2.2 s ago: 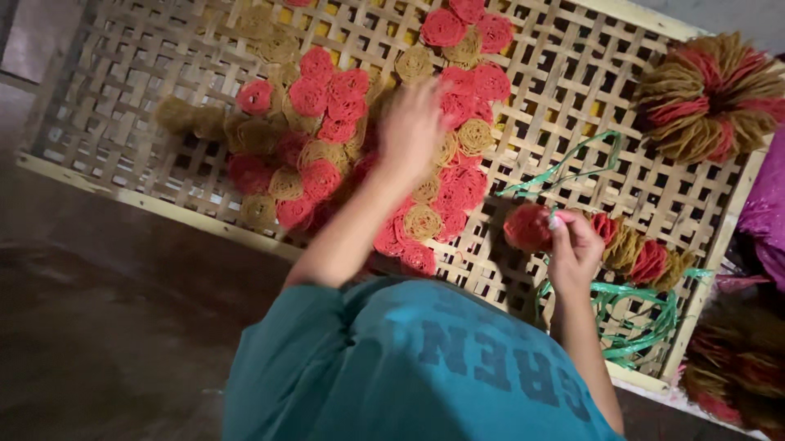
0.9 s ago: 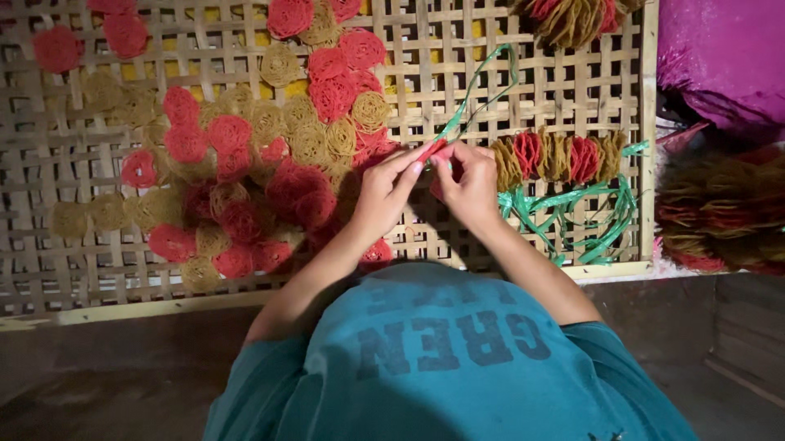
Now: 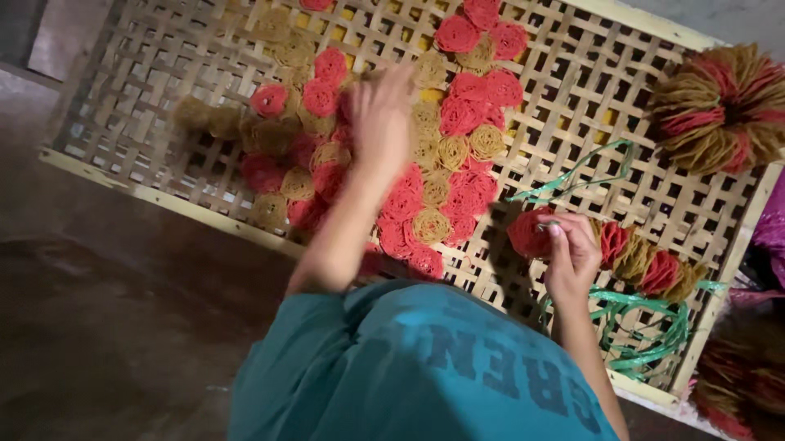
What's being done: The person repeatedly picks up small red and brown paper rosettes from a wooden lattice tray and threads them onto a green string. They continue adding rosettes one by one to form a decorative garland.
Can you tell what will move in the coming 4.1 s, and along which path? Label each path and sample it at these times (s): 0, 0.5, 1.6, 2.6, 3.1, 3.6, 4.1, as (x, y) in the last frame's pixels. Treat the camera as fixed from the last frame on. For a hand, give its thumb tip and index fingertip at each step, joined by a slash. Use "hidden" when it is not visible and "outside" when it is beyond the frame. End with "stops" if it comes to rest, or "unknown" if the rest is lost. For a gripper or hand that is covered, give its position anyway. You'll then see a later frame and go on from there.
red rosette: (269, 99) (271, 81) (515, 206) hidden hidden hidden hidden
red rosette: (362, 104) (362, 104) (362, 104) (434, 155) (469, 180) (502, 206) (500, 216)
left hand: (390, 108)/(408, 73) (266, 78)/(268, 74) (511, 208)/(525, 203) (362, 117)/(373, 77) (450, 168)/(457, 161) (491, 203)/(501, 199) (485, 210)/(496, 206)
right hand: (554, 226)/(544, 220) (550, 222)/(552, 217) (520, 217)/(531, 218) (538, 225)/(532, 216) (516, 223)/(516, 222) (514, 220)/(519, 222) (508, 223)/(518, 225)

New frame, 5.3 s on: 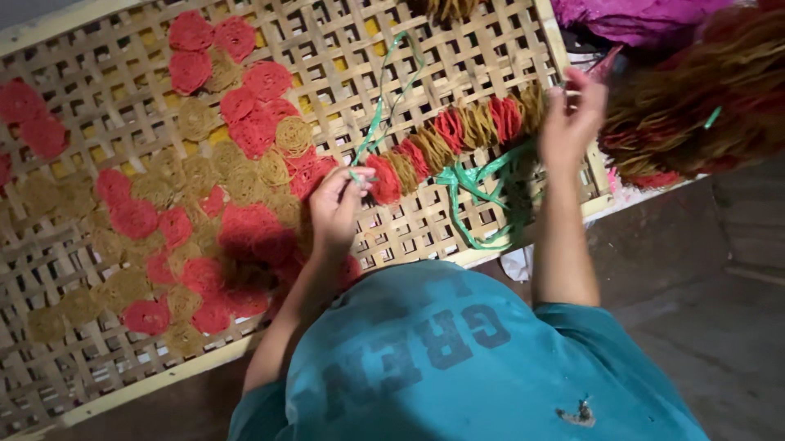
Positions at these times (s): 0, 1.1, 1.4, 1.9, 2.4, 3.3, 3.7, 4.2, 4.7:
rosette garland on green string: (454, 135) (467, 129) (473, 137) (470, 133) (468, 134) (459, 139) (462, 141) (462, 135) (469, 137)
brown rosette: hidden hidden hidden hidden hidden hidden (227, 186) (341, 174) (352, 175)
left hand: (359, 182)/(371, 175) (322, 171)/(333, 169) (347, 178)/(351, 173) (353, 186)/(353, 181) (369, 187)/(368, 182) (268, 202)/(231, 182) (229, 183)/(229, 183) (331, 184)/(328, 159) (347, 190)/(339, 163)
right hand: (554, 87)/(564, 73) (580, 86)/(580, 94) (578, 83)/(580, 90) (578, 83)/(577, 77) (378, 193)/(376, 174) (366, 181)/(367, 178) (367, 177)/(368, 175) (366, 186)/(368, 183) (361, 181)/(369, 179)

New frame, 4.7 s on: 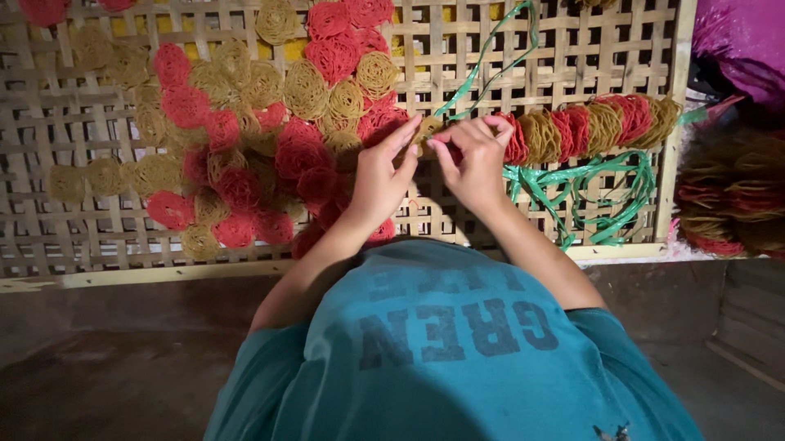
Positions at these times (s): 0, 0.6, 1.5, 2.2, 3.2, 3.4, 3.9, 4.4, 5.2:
brown rosette: (427, 132) (424, 143) (430, 137) (437, 156) hidden hidden hidden hidden hidden
brown rosette: hidden hidden hidden hidden (398, 151) (438, 144) (433, 143) (443, 142) (448, 147)
left hand: (416, 146)/(417, 115) (412, 139)/(416, 113) (419, 140)/(429, 115) (432, 147)/(436, 141) (374, 141)/(391, 127) (409, 140)/(428, 125) (432, 159)/(437, 126) (435, 161)/(443, 124) (432, 145)/(438, 139)
right hand: (433, 142)/(442, 142) (442, 137)/(443, 138) (441, 138)/(443, 132) (450, 149)/(453, 142) (443, 153)/(444, 150) (444, 151)/(449, 149) (443, 151)/(449, 151) (445, 147)/(454, 147) (471, 148)/(460, 122)

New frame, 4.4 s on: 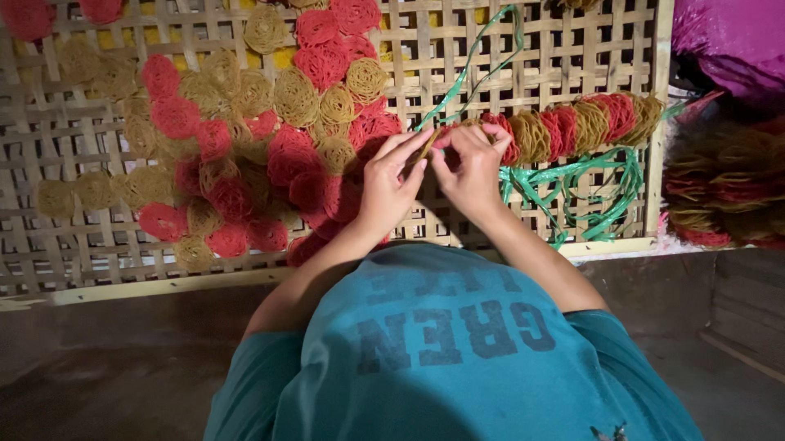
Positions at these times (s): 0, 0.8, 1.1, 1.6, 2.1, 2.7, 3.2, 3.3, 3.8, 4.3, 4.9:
rosette garland on green string: (552, 132) (549, 131) (540, 135) (547, 139) (546, 137) (549, 141) (547, 140) (545, 140) (545, 140) (541, 138) (534, 143)
brown rosette: (296, 97) (296, 97) (296, 97) (310, 76) (416, 130) (437, 128) (430, 140) (434, 139) (438, 136) (429, 137) hidden
left hand: (422, 164)/(428, 128) (419, 149)/(424, 143) (426, 147)/(430, 136) (304, 92)/(305, 89) (401, 136)/(403, 124) (420, 156)/(430, 128) (419, 149)/(425, 133) (422, 153)/(425, 134) (429, 163)/(431, 145) (423, 151)/(419, 139) (423, 150)/(418, 146)
right hand: (432, 150)/(441, 150) (458, 150)/(446, 125) (437, 153)/(437, 147) (446, 147)/(435, 142) (429, 146)/(435, 147) (434, 144)/(438, 145) (433, 146)/(439, 147) (436, 145)/(438, 145) (442, 142)/(445, 142) (449, 150)/(443, 146) (437, 153)/(438, 135)

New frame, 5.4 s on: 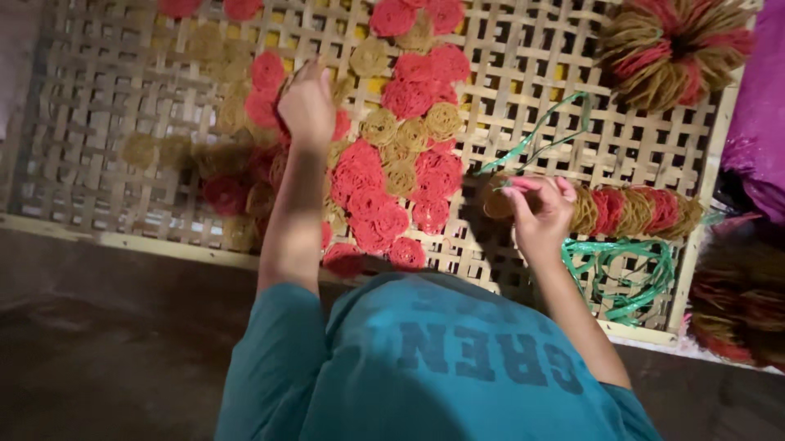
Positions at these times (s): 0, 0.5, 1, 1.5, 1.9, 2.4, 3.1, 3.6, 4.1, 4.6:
brown rosette: (409, 122) (485, 168) (491, 179) hidden hidden hidden hidden hidden hidden hidden
brown rosette: (369, 58) (369, 58) (369, 58) (369, 58) (369, 58) (464, 162) (485, 178) (482, 185) (474, 171) (492, 177)
left hand: (328, 71)/(321, 64) (468, 171)/(475, 162) (474, 186)/(491, 168) (486, 185)/(495, 178) (354, 53)/(364, 19) (449, 165)/(457, 156) (470, 188)/(486, 175) (480, 186)/(488, 176) (468, 177)/(475, 165) (478, 191)/(488, 173)
right hand: (508, 188)/(508, 184) (493, 184)/(497, 185) (492, 186)/(498, 189) (502, 194)/(501, 180) (502, 190)/(500, 185) (487, 183)/(489, 184) (491, 184)/(496, 187) (487, 191)/(494, 193) (487, 188)/(489, 189) (494, 181)/(498, 184)

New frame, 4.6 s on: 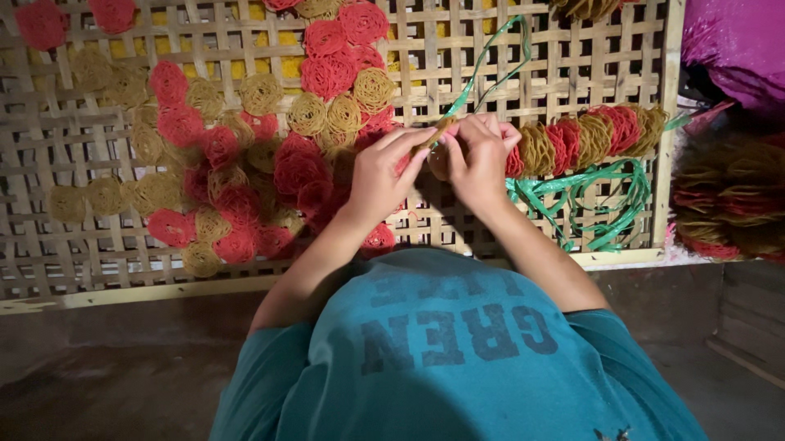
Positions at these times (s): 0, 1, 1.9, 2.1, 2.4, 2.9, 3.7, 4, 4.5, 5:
rosette garland on green string: (553, 143) (555, 143) (552, 145) (551, 144) (547, 140) (528, 152) (546, 146) stops
brown rosette: (439, 131) (422, 133) (426, 133) (423, 136) (423, 137) (419, 154) hidden hidden hidden hidden
brown rosette: (260, 94) (260, 94) (260, 94) (260, 94) (260, 94) (260, 94) (399, 128) (418, 132) (432, 132) (436, 133)
left hand: (425, 152)/(429, 130) (409, 135)/(413, 128) (420, 141)/(421, 128) (418, 140)/(421, 128) (408, 144)/(420, 127) (410, 145)/(408, 138) (390, 133)/(390, 114) (409, 138)/(412, 116) (418, 145)/(426, 124) (426, 156)/(435, 142)
right hand: (442, 135)/(447, 137) (440, 139)/(444, 139) (439, 137)/(446, 135) (437, 137)/(442, 136) (434, 141)/(443, 138) (449, 149)/(440, 131) (432, 147)/(436, 144) (433, 144)/(437, 143) (433, 145)/(439, 144) (443, 141)/(447, 140)

